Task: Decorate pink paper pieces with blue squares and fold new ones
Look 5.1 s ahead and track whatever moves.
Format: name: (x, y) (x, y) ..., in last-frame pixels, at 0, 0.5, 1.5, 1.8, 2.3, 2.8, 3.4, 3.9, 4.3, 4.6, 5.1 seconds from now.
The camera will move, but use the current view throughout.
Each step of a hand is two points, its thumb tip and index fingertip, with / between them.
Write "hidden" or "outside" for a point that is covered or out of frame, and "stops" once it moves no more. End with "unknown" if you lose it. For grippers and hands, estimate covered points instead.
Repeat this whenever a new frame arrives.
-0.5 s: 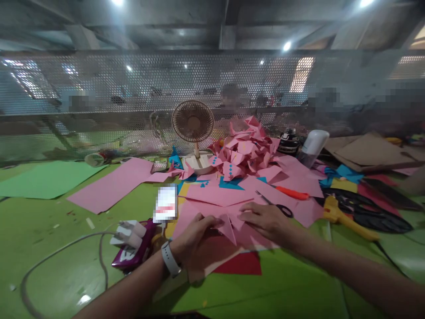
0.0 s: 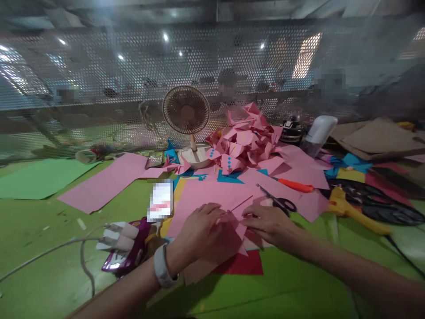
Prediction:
left hand: (220, 225)/(231, 216) (216, 221)/(227, 216) (219, 225)/(225, 219) (215, 231)/(225, 219) (216, 234)/(226, 219) (225, 241)/(231, 224) (222, 242)/(231, 224) (219, 238)/(230, 226) (219, 238)/(230, 225) (218, 238)/(231, 225) (223, 238)/(230, 227)
right hand: (249, 225)/(241, 225) (242, 219)/(241, 222) (236, 217)/(245, 224) (235, 216)/(244, 223) (234, 215)/(242, 221) (233, 214)/(241, 219) (233, 215)/(241, 219) (236, 212)/(240, 212) (245, 250)/(236, 219) (248, 255)/(235, 221) (248, 256)/(235, 222)

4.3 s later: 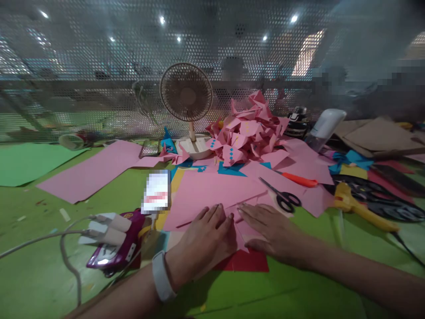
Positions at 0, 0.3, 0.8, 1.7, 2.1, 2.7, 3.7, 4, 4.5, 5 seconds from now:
partly folded pink paper: (234, 219) (235, 218) (235, 217) (239, 216) (238, 215) (238, 214) (244, 213) (244, 216) stops
left hand: (220, 232)/(232, 218) (219, 232)/(233, 219) (225, 232)/(233, 221) (244, 245)/(244, 227) (247, 246)/(243, 233) (249, 250)/(240, 233) (250, 251)/(243, 235) (243, 222)/(235, 223) (251, 222)/(234, 235) (243, 211)/(228, 229)
right hand: (249, 245)/(239, 213) (252, 250)/(237, 214) (252, 251)/(237, 216) (252, 250)/(239, 215) (258, 244)/(244, 213) (240, 219)/(255, 218) (253, 216)/(265, 214) (249, 222)/(261, 217) (251, 221)/(262, 217) (248, 210)/(263, 214)

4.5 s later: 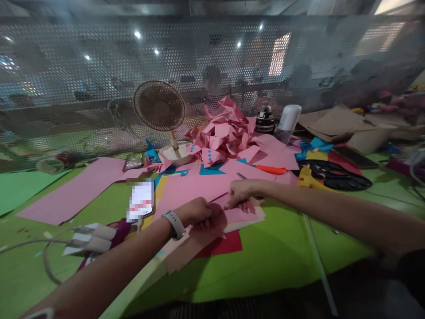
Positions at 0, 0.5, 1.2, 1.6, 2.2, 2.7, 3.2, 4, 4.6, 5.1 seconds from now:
partly folded pink paper: (218, 211) (215, 210) (214, 210) (215, 211) (210, 214) (211, 218) (210, 218) (210, 218) (207, 214) (205, 213)
left hand: (226, 213)/(210, 227) (214, 204)/(204, 222) (214, 208)/(210, 218) (211, 215)/(208, 222) (206, 226)/(216, 220) (205, 230)/(213, 209) (205, 231)/(213, 210) (206, 229)/(213, 209) (197, 222)/(207, 203) (203, 235)/(213, 224)
right hand: (226, 214)/(237, 208) (222, 204)/(237, 205) (216, 198)/(222, 212) (217, 200)/(216, 213) (220, 209)/(220, 210) (222, 233)/(238, 230) (214, 227)/(212, 218) (222, 226)/(212, 218) (212, 217)/(216, 217) (209, 212)/(215, 217)

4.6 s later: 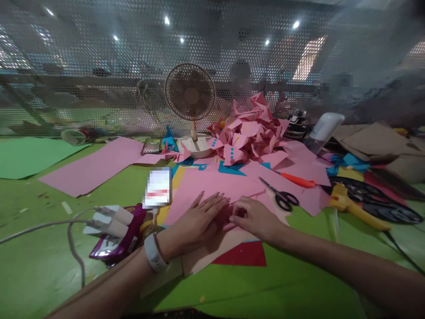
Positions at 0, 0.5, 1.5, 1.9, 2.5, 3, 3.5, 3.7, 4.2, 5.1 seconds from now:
left hand: (218, 222)/(231, 203) (224, 237)/(235, 227) (219, 231)/(230, 222) (221, 231)/(233, 220) (221, 235)/(232, 222) (219, 239)/(231, 222) (220, 239)/(229, 222) (220, 241)/(229, 221) (205, 247)/(219, 230) (191, 249)/(212, 234)
right hand: (233, 219)/(237, 220) (231, 214)/(236, 219) (237, 213)/(243, 213) (236, 214)/(243, 213) (235, 215)/(243, 213) (235, 216)/(243, 214) (233, 220)/(242, 213) (235, 221)/(241, 214) (235, 221)/(242, 216) (243, 222)/(241, 218)

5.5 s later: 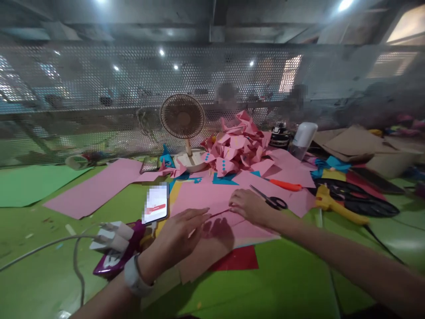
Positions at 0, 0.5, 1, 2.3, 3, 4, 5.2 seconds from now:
partly folded pink paper: (220, 216) (227, 194) (219, 202) (216, 222) (224, 230) (224, 226) (223, 222)
left hand: (200, 226)/(215, 216) (216, 203)/(219, 217) (217, 196)/(218, 205) (203, 237)/(211, 232) (225, 239)/(228, 218) (227, 237)/(230, 214) (231, 239)/(231, 217)
right hand: (231, 210)/(231, 208) (244, 193)/(241, 195) (233, 221)/(224, 213) (235, 210)/(226, 209) (232, 208)/(232, 211) (231, 204)/(233, 206) (232, 202)/(234, 207)

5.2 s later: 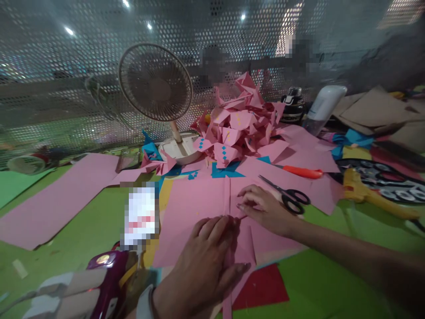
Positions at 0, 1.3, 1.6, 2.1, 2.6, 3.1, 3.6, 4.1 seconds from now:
left hand: (250, 270)/(244, 229) (254, 269)/(247, 228) (256, 267)/(246, 229) (256, 264)/(247, 230) (257, 266)/(249, 229) (255, 265)/(251, 232) (239, 219)/(225, 221) (235, 226)/(230, 223)
right hand: (242, 206)/(245, 211) (243, 201)/(243, 203) (239, 210)/(241, 206) (242, 216)/(237, 203) (245, 219)/(235, 203) (257, 215)/(236, 199) (245, 216)/(237, 200) (247, 215)/(238, 201)

